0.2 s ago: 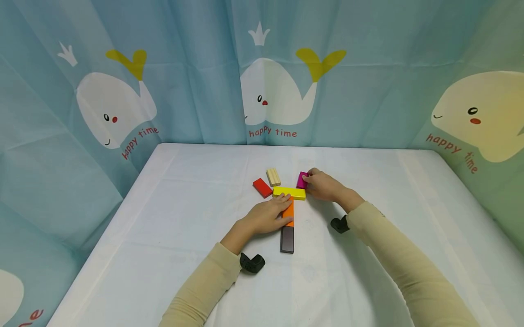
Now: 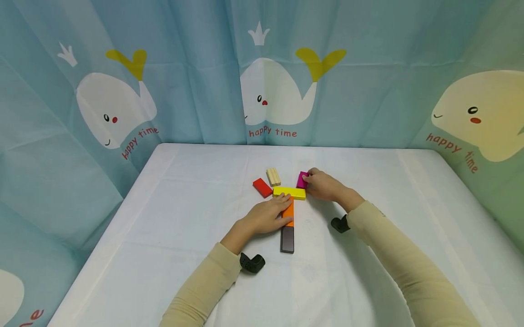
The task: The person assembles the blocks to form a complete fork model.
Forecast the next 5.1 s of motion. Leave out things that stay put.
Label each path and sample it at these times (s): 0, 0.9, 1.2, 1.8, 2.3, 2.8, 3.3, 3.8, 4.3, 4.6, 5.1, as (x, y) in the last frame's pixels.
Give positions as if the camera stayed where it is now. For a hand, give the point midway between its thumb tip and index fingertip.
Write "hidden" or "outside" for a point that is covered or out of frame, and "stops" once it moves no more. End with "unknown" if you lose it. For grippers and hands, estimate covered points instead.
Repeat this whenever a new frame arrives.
right hand: (314, 185) (313, 186) (313, 186) (313, 186) (313, 186) (313, 186) (314, 186) (316, 185) (313, 182) (308, 187) (302, 194)

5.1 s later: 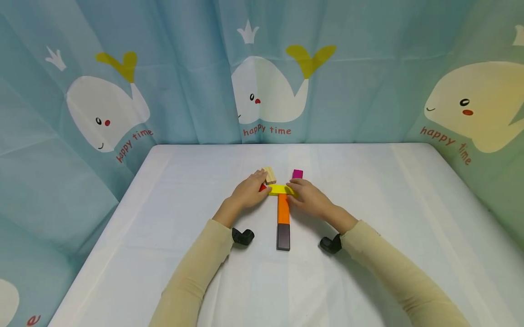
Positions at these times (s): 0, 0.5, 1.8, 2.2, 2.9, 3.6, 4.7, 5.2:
natural wood block: (269, 174) (269, 174) (272, 175) (274, 174) (278, 176) (282, 176) stops
left hand: (279, 180) (278, 176) (283, 179) (286, 177) (289, 179) (294, 180) stops
right hand: (297, 192) (291, 205) stops

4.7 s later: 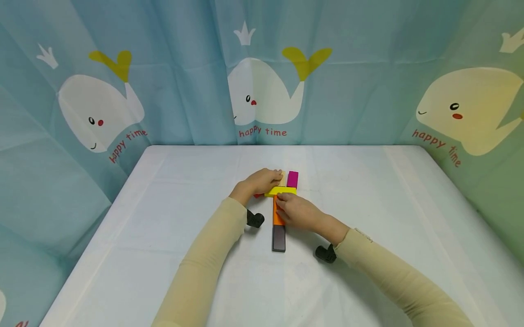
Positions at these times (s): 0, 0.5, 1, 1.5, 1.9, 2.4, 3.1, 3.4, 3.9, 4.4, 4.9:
left hand: (292, 180) (292, 180) (292, 180) (285, 178) (270, 181) (270, 187) (266, 192) stops

